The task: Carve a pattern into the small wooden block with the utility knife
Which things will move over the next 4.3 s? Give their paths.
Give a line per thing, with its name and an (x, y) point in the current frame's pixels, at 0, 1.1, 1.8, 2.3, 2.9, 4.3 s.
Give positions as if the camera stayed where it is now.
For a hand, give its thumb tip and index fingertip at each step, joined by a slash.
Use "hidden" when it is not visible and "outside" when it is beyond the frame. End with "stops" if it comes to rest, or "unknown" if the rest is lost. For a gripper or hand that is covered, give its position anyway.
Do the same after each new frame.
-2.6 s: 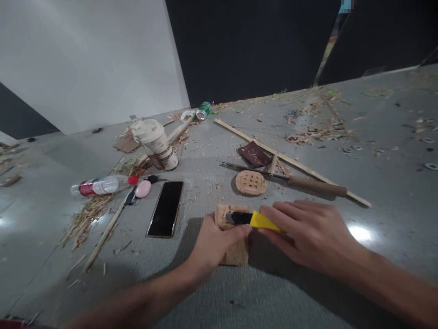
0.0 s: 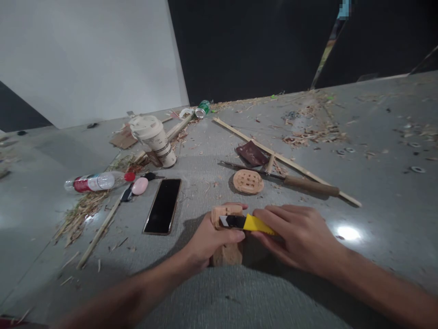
yellow utility knife: (254, 224) (253, 225) (260, 216) (255, 224) (253, 218) (252, 218)
left hand: (249, 236)/(245, 208) (249, 227)/(242, 222) (251, 229)/(242, 219) (253, 233)/(245, 214) (248, 222)/(242, 223) (246, 218)/(242, 219)
right hand: (255, 230)/(257, 225) (253, 231)/(254, 223) (259, 223)/(262, 218) (257, 230)/(257, 223) stops

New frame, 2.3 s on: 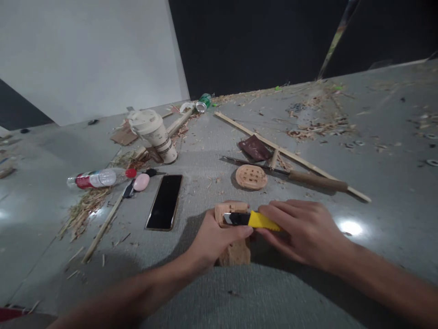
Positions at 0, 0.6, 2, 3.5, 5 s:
small rectangular wooden block: (233, 235) (232, 236) (230, 235) (231, 236) (243, 238)
yellow utility knife: (258, 220) (256, 214) (255, 214) (257, 214) (260, 201)
left hand: (257, 229)/(248, 210) (251, 218)/(245, 219) (249, 214)/(244, 215) (251, 217)/(244, 216) (265, 239)/(260, 241)
right hand: (261, 227)/(260, 219) (256, 222)/(261, 220) (255, 223)/(261, 221) (257, 222)/(264, 222) (260, 213)/(268, 209)

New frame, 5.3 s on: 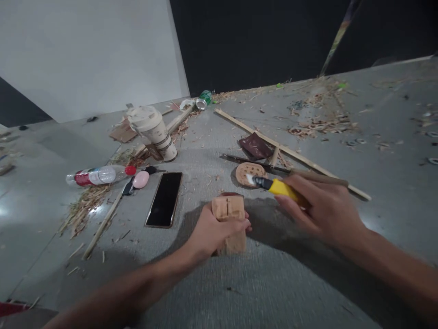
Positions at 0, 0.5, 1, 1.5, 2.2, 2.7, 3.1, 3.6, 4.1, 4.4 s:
small rectangular wooden block: (229, 224) (231, 226) (233, 230) (232, 230) (234, 236) (234, 236) (235, 236) (233, 234) (233, 232) (232, 229)
yellow utility knife: (279, 188) (257, 217) (259, 217) (256, 218) (262, 217) (263, 218) (262, 219) (260, 217) (257, 209) (259, 218)
left hand: (254, 222)/(244, 207) (254, 225)/(245, 201) (255, 221)/(250, 216) (252, 218)/(244, 216) (262, 227)/(252, 220) (262, 231)/(252, 220) (260, 228)/(254, 225) (256, 222)/(250, 223) (251, 212)/(243, 216) (255, 221)/(246, 205)
right hand: (277, 197)/(284, 197) (259, 224)/(264, 221) (259, 225)/(265, 221) (255, 226)/(265, 225) (264, 224)/(272, 221) (263, 224)/(273, 222) (264, 225)/(273, 223) (260, 223)/(269, 221) (256, 217)/(269, 219) (259, 224)/(269, 223)

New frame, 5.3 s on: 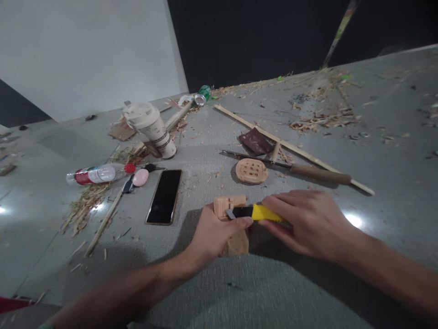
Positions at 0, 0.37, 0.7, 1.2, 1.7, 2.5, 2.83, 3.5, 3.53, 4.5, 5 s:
small rectangular wooden block: (231, 227) (229, 224) (230, 225) (229, 227) (228, 225) (229, 223) (231, 224) (227, 221) (227, 220) (257, 234) (241, 218)
yellow utility knife: (261, 213) (256, 212) (258, 212) (265, 204) (272, 193) (265, 208) (260, 215) (259, 212) (261, 210) (280, 195) (261, 221)
left hand: (254, 217)/(246, 205) (249, 212)/(241, 202) (252, 215)/(242, 208) (248, 211)/(240, 213) (237, 202)/(227, 189) (248, 224)/(236, 193) (253, 223)/(243, 198) (247, 211)/(239, 194) (245, 209)/(237, 192) (259, 233)/(271, 211) unknown
right hand: (262, 220)/(270, 217) (255, 219)/(268, 220) (257, 220)/(267, 215) (262, 211)/(275, 210) (269, 200)/(278, 201) (261, 215)/(270, 210) (258, 221)/(269, 218) (257, 219)/(272, 217) (258, 217)/(274, 216) (262, 201)/(263, 198) (257, 231)/(269, 224)

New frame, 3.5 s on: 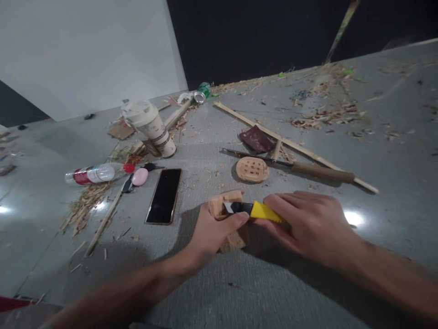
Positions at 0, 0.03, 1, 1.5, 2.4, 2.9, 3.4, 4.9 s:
small rectangular wooden block: (228, 221) (228, 220) (258, 235) (241, 218) (220, 196) stops
yellow utility knife: (261, 211) (262, 209) (282, 194) (262, 220) (259, 223) (258, 222) (257, 221) (259, 225)
left hand: (248, 211)/(240, 193) (246, 208)/(238, 191) (260, 234)/(273, 211) unknown
right hand: (259, 219)/(274, 217) (260, 217)/(275, 216) (264, 200)/(265, 198) (258, 231)/(270, 223) (253, 232)/(269, 228) stops

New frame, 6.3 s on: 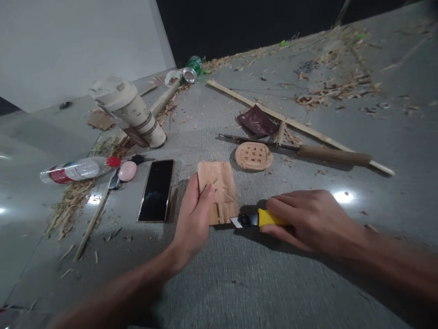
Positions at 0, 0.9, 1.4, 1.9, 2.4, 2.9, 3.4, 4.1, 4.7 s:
yellow utility knife: (267, 218) (265, 219) (266, 220) (266, 221) (274, 208) (274, 214) (257, 210) (252, 204) (258, 202)
left hand: (213, 182)/(217, 176) (215, 184)/(219, 179) (213, 182)/(217, 178) (214, 182)/(217, 179) (217, 187)/(217, 178) (221, 193)/(213, 185) (225, 193)/(215, 190) (225, 188)/(216, 186) (223, 182)/(214, 184)
right hand: (262, 225)/(277, 221) (258, 226)/(275, 221) (261, 228)/(276, 223) (259, 232)/(275, 224) (270, 217)/(280, 217) (269, 225)/(277, 220) (267, 216)/(268, 214) (257, 213)/(262, 205) (258, 211)/(266, 202)

